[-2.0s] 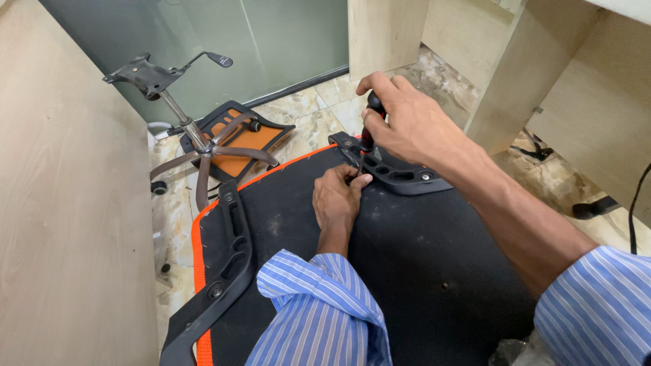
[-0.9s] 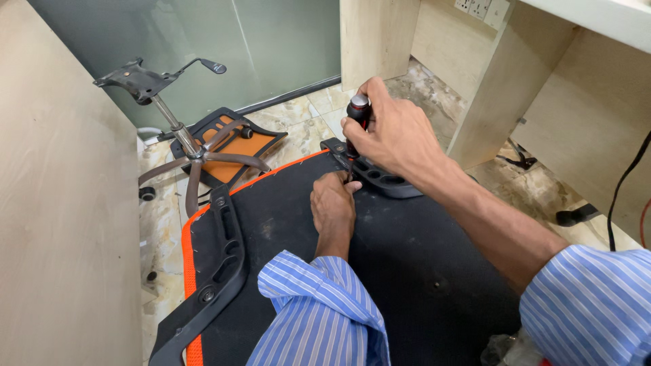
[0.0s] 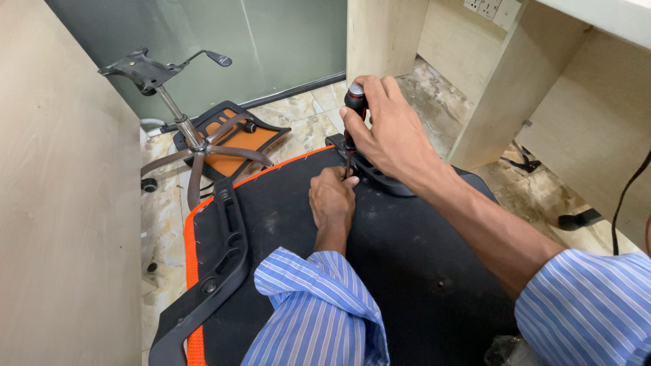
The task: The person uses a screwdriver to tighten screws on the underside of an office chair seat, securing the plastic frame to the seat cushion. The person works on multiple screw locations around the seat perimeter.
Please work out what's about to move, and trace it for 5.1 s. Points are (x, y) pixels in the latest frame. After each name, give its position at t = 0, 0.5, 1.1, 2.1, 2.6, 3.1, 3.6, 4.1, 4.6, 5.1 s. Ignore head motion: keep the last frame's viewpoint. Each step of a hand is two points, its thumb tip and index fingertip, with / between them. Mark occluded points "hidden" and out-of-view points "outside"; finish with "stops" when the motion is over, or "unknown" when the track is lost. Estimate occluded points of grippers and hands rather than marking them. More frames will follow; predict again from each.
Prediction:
red and black screwdriver: (353, 126) (350, 128) (356, 126) (363, 129) (361, 128) (365, 124) (367, 126) (365, 125) (371, 124) (357, 124)
left hand: (354, 176)/(348, 171) (356, 176)/(351, 173) (356, 179)/(349, 177) (368, 183)/(348, 185) (359, 179)/(351, 171) (365, 180)/(350, 174) (360, 179)/(349, 174) (357, 182)/(351, 172) (363, 183)/(348, 176) (357, 180)/(349, 172)
right hand: (346, 109)/(356, 83) (336, 128)/(343, 95) (350, 128)/(365, 87) (345, 141)/(370, 94) (346, 141)/(374, 90) (360, 131)/(373, 84) (358, 130)/(382, 82) (360, 126)/(381, 79) (360, 124)/(386, 83) (356, 129)/(365, 78)

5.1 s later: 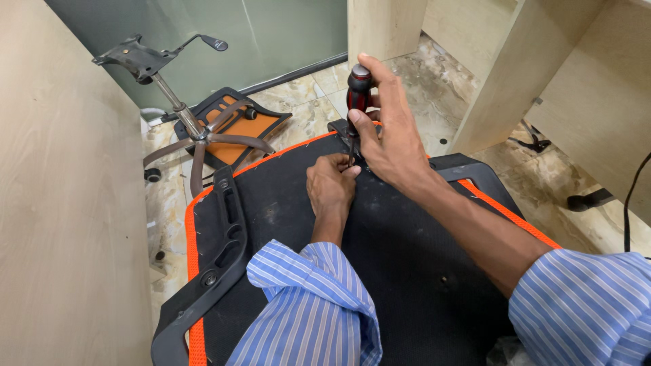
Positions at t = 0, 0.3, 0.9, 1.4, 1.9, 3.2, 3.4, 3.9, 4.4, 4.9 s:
right hand: (355, 114)/(363, 58) (332, 115)/(345, 65) (332, 102)/(359, 55) (330, 114)/(357, 58) (332, 115)/(352, 56) (342, 103)/(348, 47) (326, 109)/(348, 55) (328, 107)/(351, 55) (334, 104)/(358, 58) (343, 98)/(360, 59)

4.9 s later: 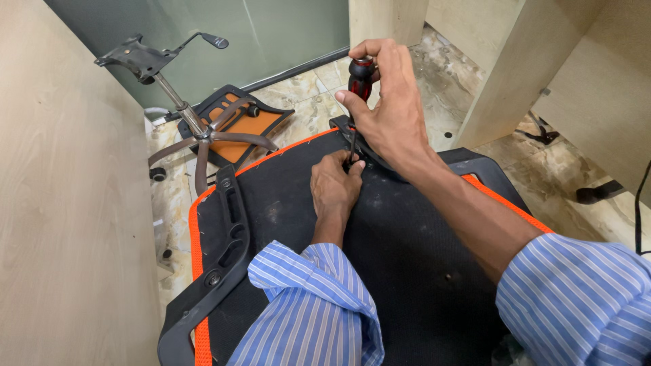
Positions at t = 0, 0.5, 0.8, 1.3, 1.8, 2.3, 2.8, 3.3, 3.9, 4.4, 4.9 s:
red and black screwdriver: (358, 96) (357, 99) (355, 98) (349, 94) (353, 89) (349, 91) (351, 91) (349, 91) (354, 88) (343, 101) (352, 90)
right hand: (340, 95)/(356, 54) (335, 98)/(360, 52) (333, 101)/(358, 44) (332, 97)/(343, 48) (342, 91)/(344, 50) (338, 97)/(348, 48) (336, 92)/(351, 51) (333, 94)/(350, 42) (343, 88)/(363, 47) (350, 84)/(338, 47) (343, 88)/(356, 42)

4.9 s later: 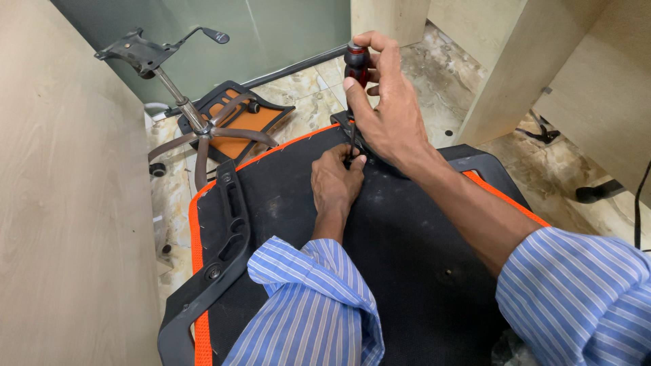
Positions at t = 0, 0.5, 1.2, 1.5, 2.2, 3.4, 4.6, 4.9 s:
red and black screwdriver: (355, 84) (342, 99) (343, 93) (340, 100) (348, 87) (348, 88) (353, 93) (344, 97)
right hand: (346, 82)/(360, 35) (320, 107)/(340, 46) (329, 101)/(333, 50) (316, 112)/(333, 49) (334, 90)/(342, 41) (338, 94)/(341, 46) (330, 95)/(347, 46) (327, 98)/(331, 54)

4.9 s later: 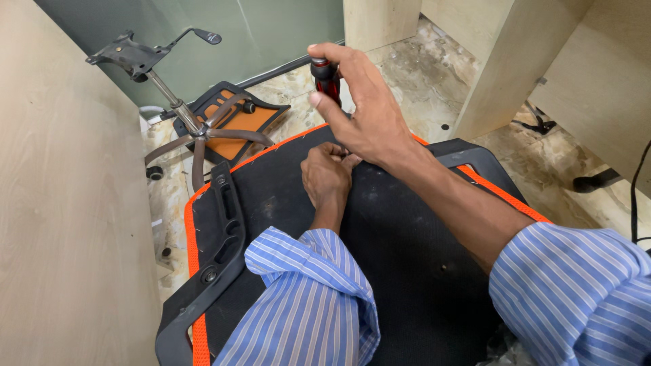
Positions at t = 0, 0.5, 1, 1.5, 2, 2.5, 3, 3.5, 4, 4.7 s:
red and black screwdriver: (330, 94) (336, 87) (323, 96) (334, 93) (335, 98) (330, 100) (345, 85) (356, 82) (355, 87) (400, 69)
left hand: (361, 158)/(345, 159) (362, 158)/(345, 158) (349, 156)/(346, 154) (355, 161)/(340, 161) (356, 160)/(344, 150) (359, 156)/(344, 154) (356, 155)/(346, 150) (349, 148)/(344, 144) (338, 143)/(340, 143) (323, 142)/(328, 141)
right hand: (313, 96)/(315, 51) (328, 91)/(332, 37) (313, 107)/(310, 60) (324, 97)/(329, 47) (313, 110)/(327, 53) (306, 113)/(319, 54) (331, 88)/(347, 40) (340, 75)/(368, 24) (349, 82)/(374, 25) (411, 46)/(451, 13)

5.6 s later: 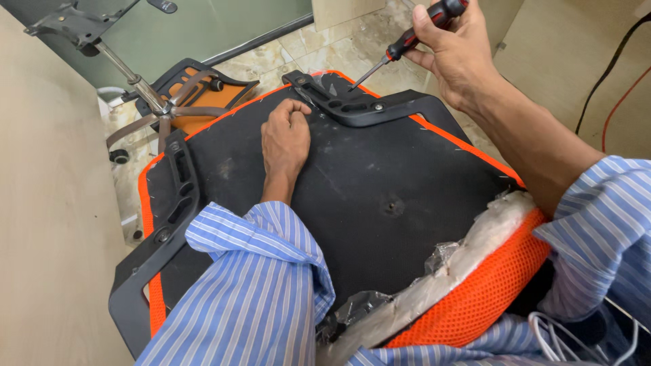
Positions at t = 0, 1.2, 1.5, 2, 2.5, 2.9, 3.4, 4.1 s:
red and black screwdriver: (405, 43) (414, 64) (410, 64) (402, 45) (363, 14) (362, 13) (363, 20) (354, 18)
left hand: (294, 113)/(305, 112) (360, 105)/(356, 101) (359, 104)/(359, 111) (367, 100)/(362, 87) (376, 93)/(371, 91) (376, 93)/(367, 92) (375, 100)/(367, 102) (377, 96)/(371, 97)
right hand: (417, 13)/(433, 5) (425, 33)/(426, 32) (420, 31)/(414, 40) (395, 15)/(406, 22) (337, 13)/outside (342, 15)/outside (341, 20)/outside (344, 25)/outside

